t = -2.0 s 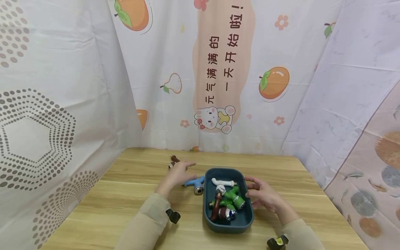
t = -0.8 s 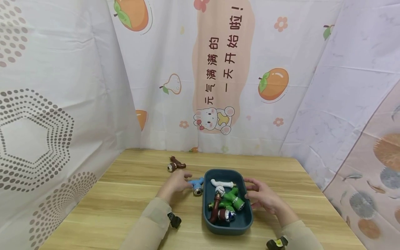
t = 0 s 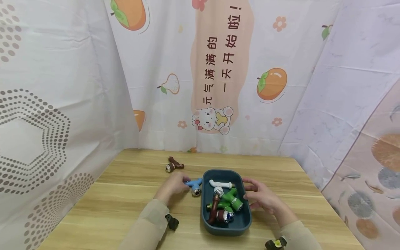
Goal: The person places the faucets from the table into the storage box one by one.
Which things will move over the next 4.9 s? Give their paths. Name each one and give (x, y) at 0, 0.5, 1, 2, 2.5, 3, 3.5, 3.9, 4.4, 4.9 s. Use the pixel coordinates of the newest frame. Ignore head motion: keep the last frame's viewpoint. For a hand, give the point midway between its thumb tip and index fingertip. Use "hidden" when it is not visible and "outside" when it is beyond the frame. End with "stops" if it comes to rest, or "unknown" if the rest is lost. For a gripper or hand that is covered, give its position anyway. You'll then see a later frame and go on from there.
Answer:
blue faucet: (195, 185) (194, 185) (194, 186) (193, 182) (193, 178) (193, 175) (193, 173) (194, 173) (199, 173) (208, 171)
left hand: (188, 186) (187, 187) (187, 187) (186, 183) (184, 179) (183, 177) (184, 176) (185, 176) (191, 175) (200, 174)

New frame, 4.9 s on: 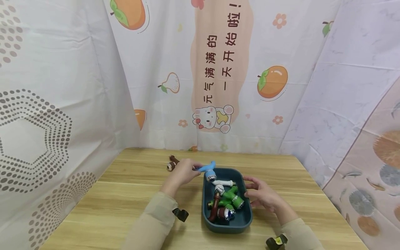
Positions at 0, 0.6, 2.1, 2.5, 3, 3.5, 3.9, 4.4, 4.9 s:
blue faucet: (209, 169) (216, 169) (223, 176) (224, 177) (222, 179) stops
left hand: (201, 172) (208, 169) (215, 175) (216, 176) (217, 175) (217, 172) (215, 163) (203, 150) (191, 143)

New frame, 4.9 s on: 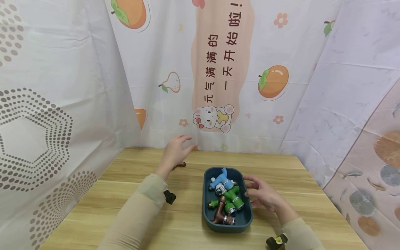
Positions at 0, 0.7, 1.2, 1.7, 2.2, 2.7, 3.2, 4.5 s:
left hand: (191, 142) (180, 140) (176, 144) (174, 150) (171, 155) (172, 159) (174, 162) (171, 166)

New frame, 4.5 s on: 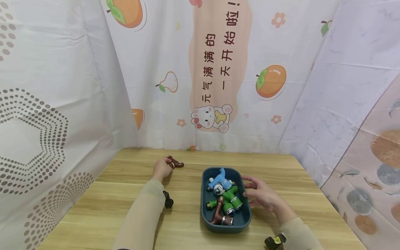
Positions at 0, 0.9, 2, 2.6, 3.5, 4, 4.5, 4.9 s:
brown faucet: (174, 162) (176, 161) (196, 150) (207, 155) (215, 179) (218, 184) (220, 194) (221, 199)
left hand: (169, 166) (172, 164) (192, 152) (201, 157) (209, 182) (211, 186) (214, 195) (215, 201)

